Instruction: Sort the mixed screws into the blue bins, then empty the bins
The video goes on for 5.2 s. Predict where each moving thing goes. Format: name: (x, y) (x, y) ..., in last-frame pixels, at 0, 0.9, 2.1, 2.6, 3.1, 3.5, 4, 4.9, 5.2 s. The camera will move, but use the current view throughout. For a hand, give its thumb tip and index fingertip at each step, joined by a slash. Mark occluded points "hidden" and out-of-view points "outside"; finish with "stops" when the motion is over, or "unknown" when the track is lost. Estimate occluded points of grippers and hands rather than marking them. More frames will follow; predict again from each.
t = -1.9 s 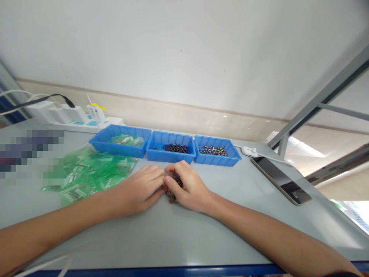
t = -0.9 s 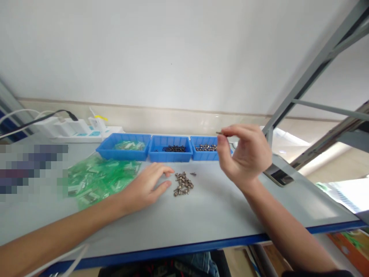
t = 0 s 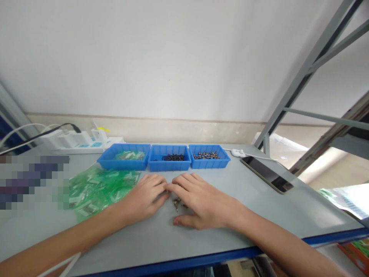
left hand: (167, 194)/(168, 196) (61, 149)/(46, 142) (59, 167)/(51, 154) (76, 146)/(71, 129) (175, 211)/(185, 203) (172, 193)/(176, 197) (173, 188)/(168, 180) (177, 207)/(184, 207) (177, 206)/(184, 207)
right hand: (174, 225)/(164, 189) (171, 199)/(168, 188) (173, 201)/(169, 189) (237, 138)/(234, 132) (243, 147)/(245, 152) (186, 177)/(184, 169) (179, 194)/(171, 188) (202, 210)/(195, 202) (197, 205)/(190, 207)

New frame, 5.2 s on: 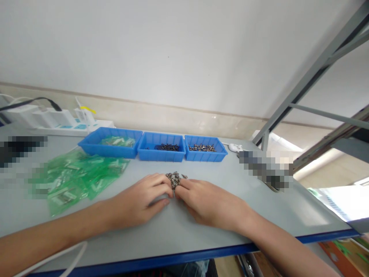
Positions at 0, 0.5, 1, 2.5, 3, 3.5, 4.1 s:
left hand: (166, 199)/(173, 200) (165, 197)/(172, 199) (165, 195)/(172, 196) (169, 275)/(196, 251) unknown
right hand: (188, 199)/(181, 200) (200, 154)/(197, 154) (176, 204)/(178, 195) (182, 186)/(183, 188) (183, 184)/(180, 183) (179, 183)/(181, 184) (187, 174)/(189, 176)

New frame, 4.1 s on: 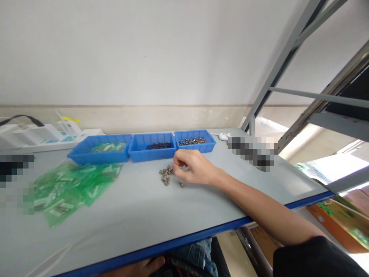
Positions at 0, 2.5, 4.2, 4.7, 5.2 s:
left hand: (165, 260)/(167, 251) (144, 233)/(154, 231) (179, 175)/(184, 164) (185, 177)/(189, 163) unknown
right hand: (177, 168)/(180, 170) (193, 146)/(192, 140) (185, 183)/(183, 180) (191, 175)/(189, 175) (210, 131)/(208, 121)

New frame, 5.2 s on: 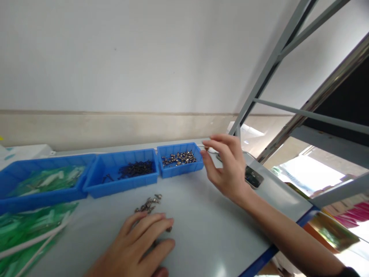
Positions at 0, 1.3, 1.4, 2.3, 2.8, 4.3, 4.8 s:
right hand: (206, 159)/(203, 148) (174, 205)/(176, 209) (176, 198)/(175, 201) (167, 259)/(170, 258) (175, 208)/(172, 195) (163, 223)/(164, 221) (180, 182)/(180, 177)

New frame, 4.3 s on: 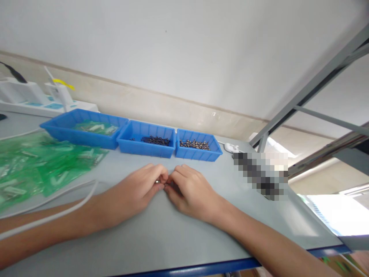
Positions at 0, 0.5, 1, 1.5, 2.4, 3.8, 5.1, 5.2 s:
left hand: (163, 181)/(163, 186) (159, 185)/(166, 179) (160, 183)/(164, 188) (162, 181)/(169, 184) (156, 178)/(152, 182) (158, 178)/(153, 186) stops
right hand: (168, 187)/(169, 186) (193, 157)/(194, 154) (166, 207)/(165, 210) (192, 161)/(191, 148) (192, 160)/(196, 148) (192, 153)/(195, 144) (164, 184)/(166, 187) (175, 173)/(176, 176)

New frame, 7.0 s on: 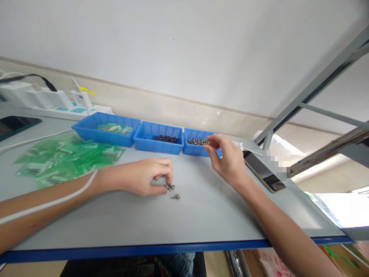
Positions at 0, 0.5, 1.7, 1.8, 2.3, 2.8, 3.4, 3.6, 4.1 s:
silver screw: (171, 187) (174, 183) (175, 175) (175, 173) (189, 160) hidden hidden hidden hidden
silver screw: (176, 197) (176, 197) (176, 197) (176, 197) (176, 197) (176, 193) (177, 172) (207, 144) hidden
left hand: (166, 189)/(168, 186) (173, 182)/(169, 180) (175, 176)/(172, 178) (176, 174)/(171, 176) (176, 188)/(179, 181) (174, 192)/(174, 194) (169, 168)/(170, 171) (146, 154)/(147, 149) (100, 159)/(100, 145)
right hand: (206, 146)/(206, 143) (207, 142)/(206, 141) (178, 179)/(179, 171) (176, 182)/(175, 175) (193, 159)/(193, 159) (182, 173)/(184, 167) (184, 172)/(185, 172) (204, 148)/(204, 144) (187, 163)/(186, 158)

